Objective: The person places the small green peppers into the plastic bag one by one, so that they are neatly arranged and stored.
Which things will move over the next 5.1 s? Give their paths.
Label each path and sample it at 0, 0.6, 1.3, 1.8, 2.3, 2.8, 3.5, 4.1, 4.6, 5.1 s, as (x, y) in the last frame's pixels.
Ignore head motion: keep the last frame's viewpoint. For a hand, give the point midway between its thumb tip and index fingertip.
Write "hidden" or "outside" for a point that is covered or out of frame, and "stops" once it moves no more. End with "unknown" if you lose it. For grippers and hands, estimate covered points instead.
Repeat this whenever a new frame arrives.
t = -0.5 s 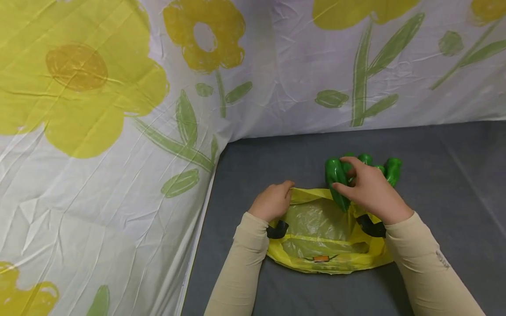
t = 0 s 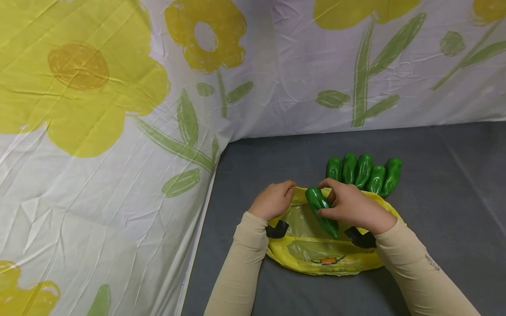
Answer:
small green pepper: (321, 211) (312, 222) (304, 230) stops
right hand: (312, 200) (303, 212) (296, 221) (297, 228) (299, 230) (304, 224) (322, 193) (356, 167) (369, 164) (384, 164)

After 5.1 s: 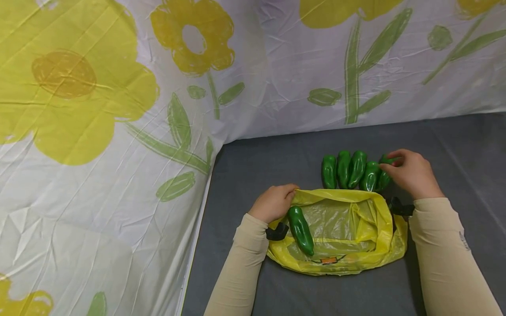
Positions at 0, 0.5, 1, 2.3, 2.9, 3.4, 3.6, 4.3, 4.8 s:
small green pepper: (385, 173) (385, 172) (385, 172) (389, 178) (389, 174) (379, 173) (373, 173) (361, 173) (340, 183)
right hand: (378, 161) (382, 164) (384, 165) (387, 169) (385, 164) (374, 164) (369, 163) (354, 164) (332, 175)

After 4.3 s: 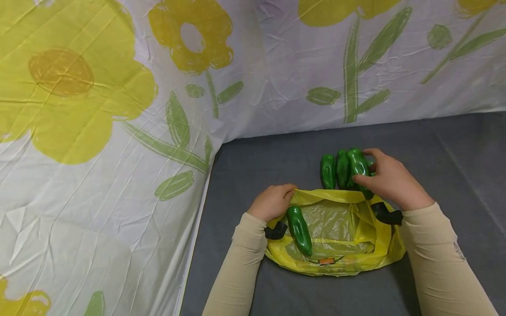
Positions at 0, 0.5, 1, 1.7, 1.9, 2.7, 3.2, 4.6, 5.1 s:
small green pepper: (360, 172) (339, 183) (321, 198) (314, 216) (312, 217) (309, 220) stops
right hand: (353, 163) (330, 175) (312, 188) (303, 208) (302, 209) (298, 211) (300, 208) (351, 170) (364, 168)

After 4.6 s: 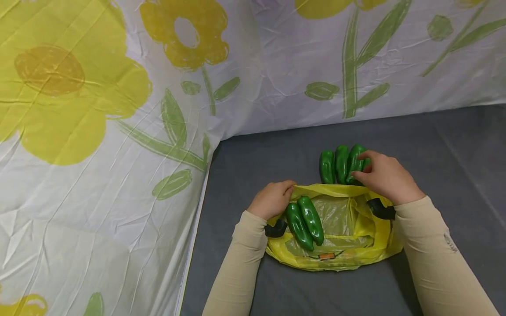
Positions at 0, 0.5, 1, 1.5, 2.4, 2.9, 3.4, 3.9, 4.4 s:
small green pepper: (368, 167) (369, 170) (369, 171) (371, 171) (368, 164) (343, 177) (325, 193) (322, 207) (322, 208)
right hand: (350, 166) (363, 164) (364, 166) (367, 166) (362, 155) (335, 167) (316, 185) (312, 200) (314, 204)

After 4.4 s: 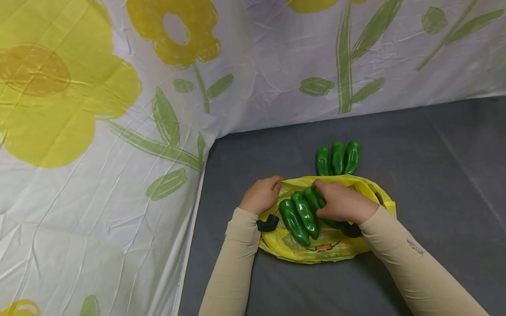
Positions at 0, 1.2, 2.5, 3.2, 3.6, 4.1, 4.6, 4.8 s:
right hand: (309, 202) (303, 202) (342, 158) (350, 158) (352, 157) (353, 158) (356, 156) (358, 154)

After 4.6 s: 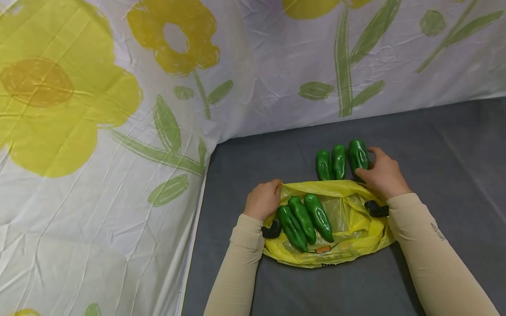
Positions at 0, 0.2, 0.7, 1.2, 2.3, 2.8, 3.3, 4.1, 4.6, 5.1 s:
small green pepper: (359, 159) (359, 157) (354, 154) (340, 161) (332, 202) (335, 209) (333, 213) stops
left hand: (278, 185) (278, 185) (278, 185) (277, 184) (275, 185) (277, 188) (278, 193) stops
right hand: (357, 159) (359, 157) (353, 155) (338, 162) (331, 207) (334, 213) (330, 215) (330, 203) (335, 172) (335, 163)

